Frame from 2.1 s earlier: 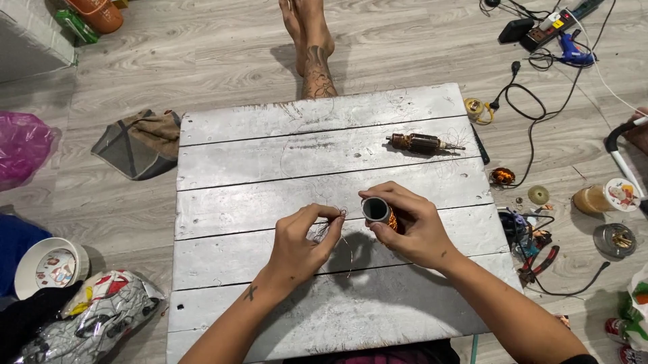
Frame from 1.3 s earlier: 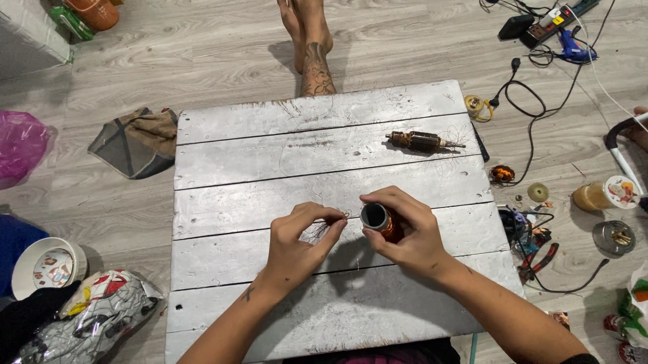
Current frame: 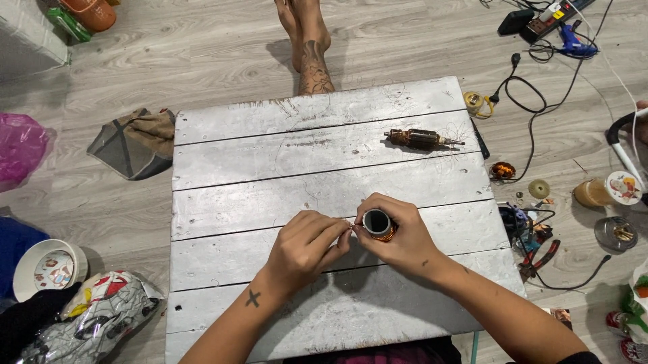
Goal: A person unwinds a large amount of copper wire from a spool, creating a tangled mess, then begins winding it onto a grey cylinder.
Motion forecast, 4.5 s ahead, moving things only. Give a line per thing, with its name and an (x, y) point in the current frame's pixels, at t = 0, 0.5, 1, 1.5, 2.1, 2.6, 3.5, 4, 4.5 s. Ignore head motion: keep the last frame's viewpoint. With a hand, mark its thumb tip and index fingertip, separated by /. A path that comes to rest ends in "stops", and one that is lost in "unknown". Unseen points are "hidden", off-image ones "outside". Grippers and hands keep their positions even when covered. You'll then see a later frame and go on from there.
bundle of thin copper wire strands: (349, 229) (336, 233) (336, 224) (340, 219) (339, 226) (340, 230) (344, 223) stops
left hand: (347, 230)/(351, 229) (347, 230)/(347, 231) (342, 223)/(344, 218) (343, 223)/(345, 210) (343, 218)/(347, 214) (344, 232)/(342, 217) (346, 237)/(351, 225) (344, 233)/(351, 239) (344, 230)/(352, 230)

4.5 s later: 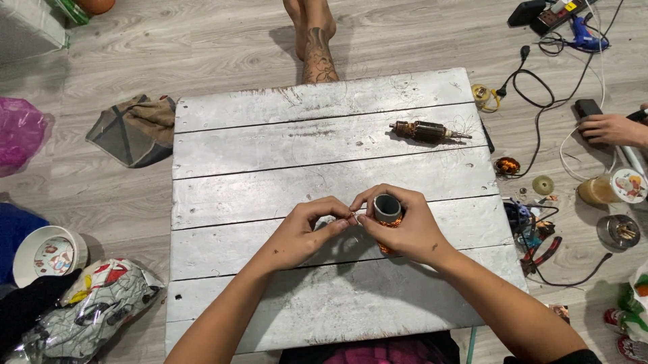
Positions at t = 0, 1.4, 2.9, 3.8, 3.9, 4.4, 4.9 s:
bundle of thin copper wire strands: (351, 217) (345, 216) (339, 214) (340, 208) (340, 208) (344, 210) (347, 212)
left hand: (349, 223)/(357, 224) (346, 218)/(352, 213) (348, 218)/(346, 216) (346, 212)/(344, 203) (347, 212)/(345, 203) (349, 214)/(349, 207) (352, 221)/(350, 210)
right hand: (360, 221)/(369, 218) (359, 226)/(368, 218) (359, 216)/(367, 217) (360, 212)/(362, 206) (360, 214)/(359, 206) (355, 211)/(350, 197) (358, 214)/(353, 197)

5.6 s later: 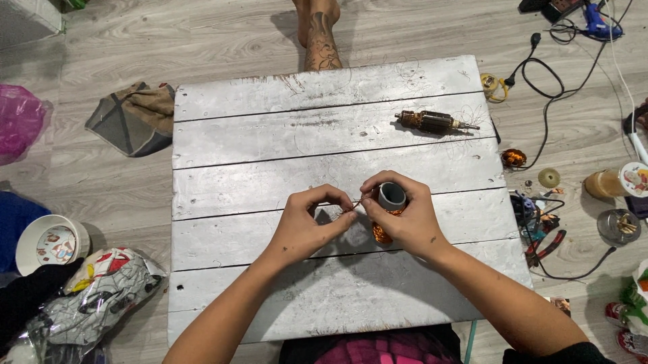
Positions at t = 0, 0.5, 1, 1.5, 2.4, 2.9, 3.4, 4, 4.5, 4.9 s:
bundle of thin copper wire strands: (349, 206) (348, 208) (342, 215) (354, 209) (349, 218) (344, 214) (353, 206) (349, 208) (354, 211) (351, 220)
left hand: (353, 218)/(351, 208) (352, 220)/(350, 212) (352, 217)/(355, 215) (352, 218)/(353, 217) (351, 223)/(355, 221) (351, 214)/(352, 211) (349, 207)/(351, 212) (348, 212)/(346, 210) (350, 218)/(358, 212) (353, 221)/(360, 223)
right hand: (364, 203)/(361, 192) (362, 207)/(357, 194) (365, 209)/(358, 200) (365, 207)/(360, 198) (361, 213)/(360, 208) (368, 200)/(365, 195) (369, 198)/(368, 191) (365, 204)/(364, 197) (361, 212)/(364, 205) (361, 213)/(364, 209)

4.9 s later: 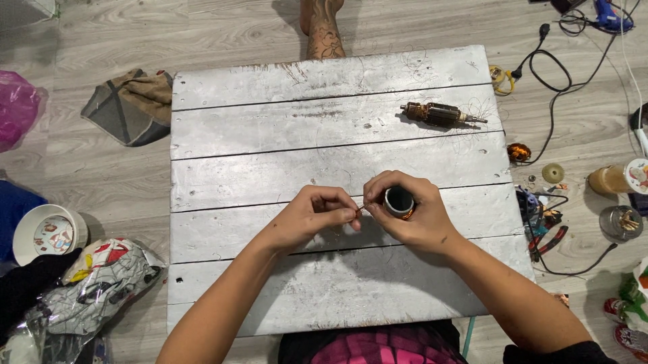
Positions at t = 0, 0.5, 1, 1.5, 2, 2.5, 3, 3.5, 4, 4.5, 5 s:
bundle of thin copper wire strands: (354, 213) (353, 211) (344, 206) (354, 205) (344, 202) (346, 202) (351, 200) (341, 207) (345, 202) (342, 208) (354, 198)
left hand: (356, 214)/(364, 217) (355, 211)/(355, 213) (358, 209)/(357, 205) (356, 214)/(360, 209) (355, 206)/(351, 206) (357, 202)/(355, 201) (359, 207)/(362, 195) (359, 205)/(359, 203) (352, 193)/(351, 190) (360, 210)/(347, 191) (350, 204)/(353, 205)
right hand: (365, 207)/(368, 202) (369, 206)/(362, 195) (369, 201)/(362, 187) (363, 212)/(358, 199) (368, 204)/(361, 192) (369, 200)/(371, 195) (366, 197)/(372, 193) (359, 208)/(367, 198) (361, 206)/(371, 198) (363, 205)/(371, 198) (369, 192)/(370, 184)

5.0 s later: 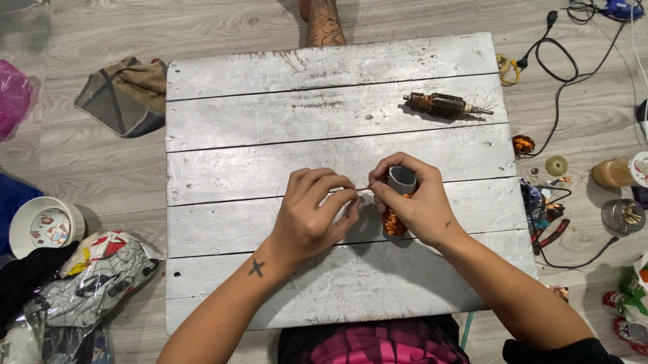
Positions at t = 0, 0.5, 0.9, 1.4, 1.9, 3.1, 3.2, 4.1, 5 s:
grey cylinder wound with copper wire: (398, 198) (394, 202) (387, 202) (381, 199) (381, 205) (377, 203) (377, 204) (387, 197) (385, 204)
bundle of thin copper wire strands: (354, 191) (342, 170) (338, 165) (335, 171) (334, 180) (336, 182) (337, 182) (342, 180) (343, 195)
left hand: (351, 197)/(354, 199) (341, 179)/(341, 190) (355, 196)/(349, 193) (354, 196)/(345, 198) (355, 195)/(350, 204) (357, 201)/(344, 214) (360, 200)/(346, 214) (356, 191)/(349, 200) (368, 199)/(358, 209)
right hand: (370, 185)/(371, 177) (365, 192)/(362, 182) (361, 191)/(357, 187) (356, 195)/(355, 191) (361, 193)/(361, 192) (357, 203)/(360, 197) (358, 197)/(361, 197) (359, 190)/(363, 185) (365, 193)/(361, 192)

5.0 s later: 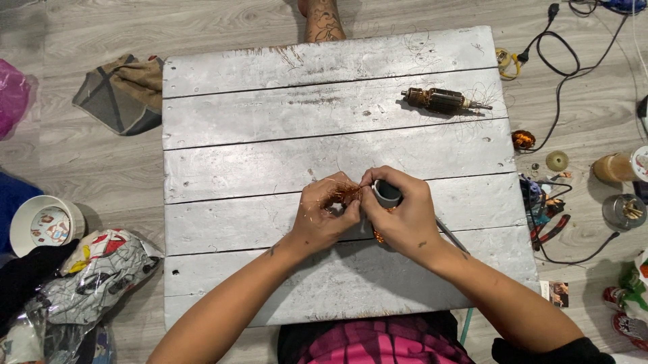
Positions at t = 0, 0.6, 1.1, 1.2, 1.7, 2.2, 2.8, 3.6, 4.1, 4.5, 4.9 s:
grey cylinder wound with copper wire: (385, 202) (389, 196) (388, 200) (384, 202) (388, 193) (393, 191) (395, 200) (391, 214) (405, 195) (399, 194) (398, 207)
bundle of thin copper wire strands: (343, 193) (339, 189) (345, 200) (340, 200) (347, 190) (352, 188) (350, 189) (358, 196) (353, 190) (349, 199) (346, 192)
left hand: (368, 197)/(358, 207) (366, 195)/(360, 200) (369, 215)/(359, 216) (361, 210)/(350, 213) (364, 198)/(361, 188) (365, 199)/(367, 193) (365, 197)/(362, 195) (379, 200)/(376, 202) (292, 191)/(327, 169) (359, 213)/(358, 194) (350, 195)/(350, 187)
right hand: (365, 191)/(361, 191) (364, 183)/(360, 182) (368, 189)/(366, 191) (363, 190)/(359, 192) (366, 182)/(361, 178) (369, 184)/(370, 185) (368, 188)/(363, 180) (370, 182)/(370, 182) (374, 179)/(375, 174) (367, 191)/(368, 188) (371, 189)/(367, 182)

